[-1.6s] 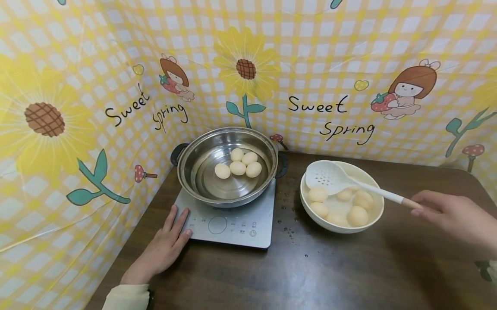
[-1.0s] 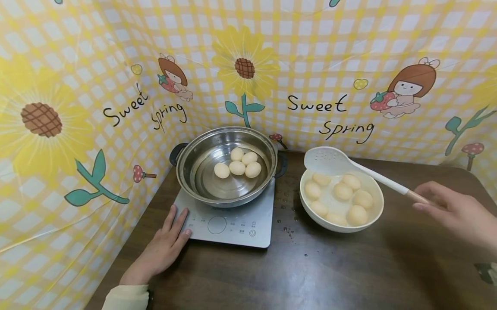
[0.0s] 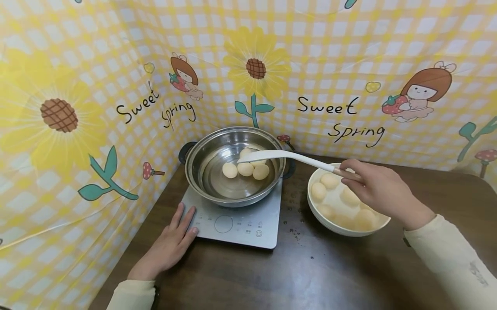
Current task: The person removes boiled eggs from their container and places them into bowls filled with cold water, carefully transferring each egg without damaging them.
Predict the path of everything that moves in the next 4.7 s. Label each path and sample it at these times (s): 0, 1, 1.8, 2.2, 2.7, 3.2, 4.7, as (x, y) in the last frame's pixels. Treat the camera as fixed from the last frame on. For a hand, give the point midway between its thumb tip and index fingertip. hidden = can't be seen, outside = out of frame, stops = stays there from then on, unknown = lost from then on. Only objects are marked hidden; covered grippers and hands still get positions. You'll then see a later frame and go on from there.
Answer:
white slotted spoon: (287, 155) (286, 162) (273, 180) (266, 181) (264, 181) (264, 183) (359, 196)
pale boiled egg: (261, 172) (259, 177) (243, 193) (233, 191) (234, 189) (233, 173) (345, 186)
right hand: (332, 177) (325, 179) (316, 191) (308, 192) (303, 194) (309, 197) (410, 217)

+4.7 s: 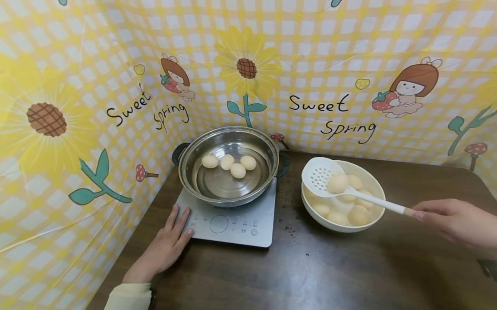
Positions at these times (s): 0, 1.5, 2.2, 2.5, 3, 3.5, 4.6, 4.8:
white slotted spoon: (352, 192) (350, 165) (285, 155) (281, 156) (278, 168) (270, 173) (260, 179) (259, 179)
pale boiled egg: (337, 183) (328, 176) stops
pale boiled egg: (248, 162) (248, 162) (248, 162) (242, 167) (247, 180) (241, 189) (223, 189) (225, 187)
right hand: (402, 211) (397, 197) (327, 174) (320, 170) (318, 178) (313, 186) (300, 186) (302, 186)

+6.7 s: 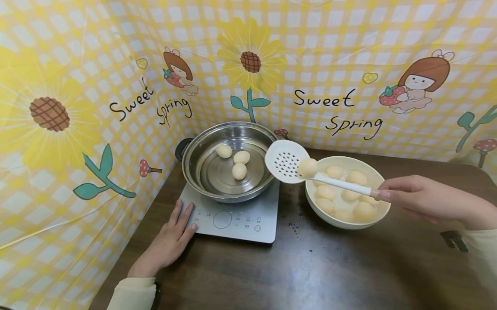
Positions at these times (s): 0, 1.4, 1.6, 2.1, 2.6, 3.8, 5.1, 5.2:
white slotted spoon: (318, 177) (375, 172) (379, 164) (375, 162) (343, 158) (268, 154) (257, 176) (257, 176)
pale boiled egg: (308, 168) (352, 173) (332, 190) stops
pale boiled egg: (239, 171) (239, 171) (239, 171) (239, 171) (239, 171) (239, 171) (233, 188) (232, 188)
right hand: (368, 196) (419, 204) (422, 199) (421, 199) (384, 192) (305, 173) (300, 190) (299, 190)

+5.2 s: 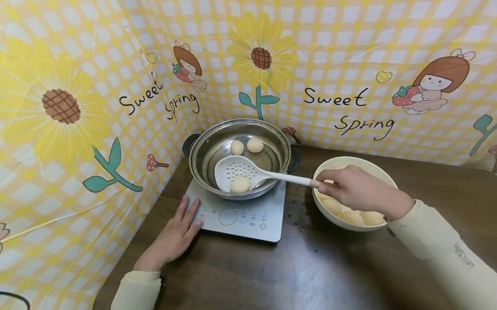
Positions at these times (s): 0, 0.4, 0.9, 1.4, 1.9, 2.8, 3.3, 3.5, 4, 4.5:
white slotted spoon: (265, 174) (265, 176) (268, 175) (273, 176) (287, 177) (344, 181) (378, 191) (381, 190) (388, 189) (381, 169)
pale boiled egg: (240, 185) (238, 184) (240, 181) (245, 180) (258, 179) (313, 176) (347, 184) (350, 188) (357, 199) (352, 203)
right hand: (308, 190) (309, 190) (312, 185) (322, 187) (339, 190) (400, 198) (432, 215) unknown

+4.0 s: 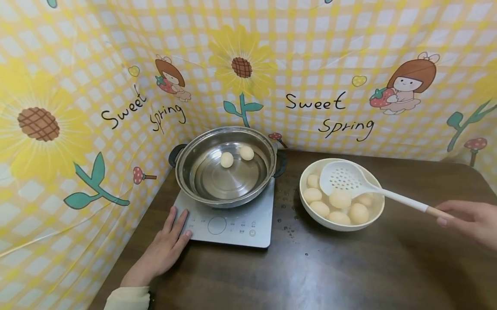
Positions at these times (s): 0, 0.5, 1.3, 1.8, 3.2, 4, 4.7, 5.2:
white slotted spoon: (370, 188) (362, 169) (278, 149) (259, 143) (253, 176) (254, 182) (264, 182) (287, 180)
pale boiled egg: (226, 159) (226, 159) (226, 159) (226, 159) (223, 196) (223, 190) (235, 185) (257, 180)
right hand: (425, 213) (414, 200) (321, 172) (295, 163) (294, 187) (296, 191) (312, 191) (334, 192)

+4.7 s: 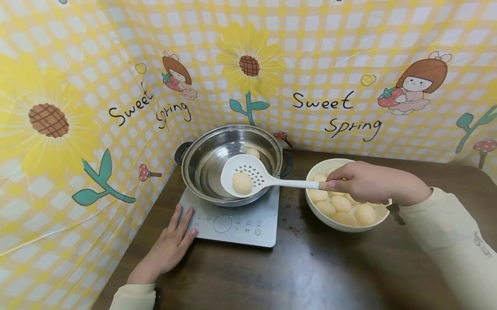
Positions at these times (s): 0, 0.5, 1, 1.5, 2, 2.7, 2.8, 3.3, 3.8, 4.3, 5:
white slotted spoon: (272, 181) (295, 180) (320, 180) (351, 187) (370, 188) (374, 161) (369, 157) (298, 143) (276, 145) (272, 167) (264, 176)
pale boiled egg: (242, 183) (265, 179) (297, 174) (330, 176) (336, 183) (332, 197) (332, 197) (332, 197) (332, 197) hidden hidden
pale boiled egg: (252, 152) (252, 152) (252, 152) (252, 152) (252, 152) (252, 152) (252, 152) (252, 152) (252, 152) (252, 182) (236, 190)
right hand: (320, 191) (342, 192) (370, 196) (403, 204) (417, 213) (425, 196) (418, 193) (339, 172) (310, 164) (307, 179) (305, 186)

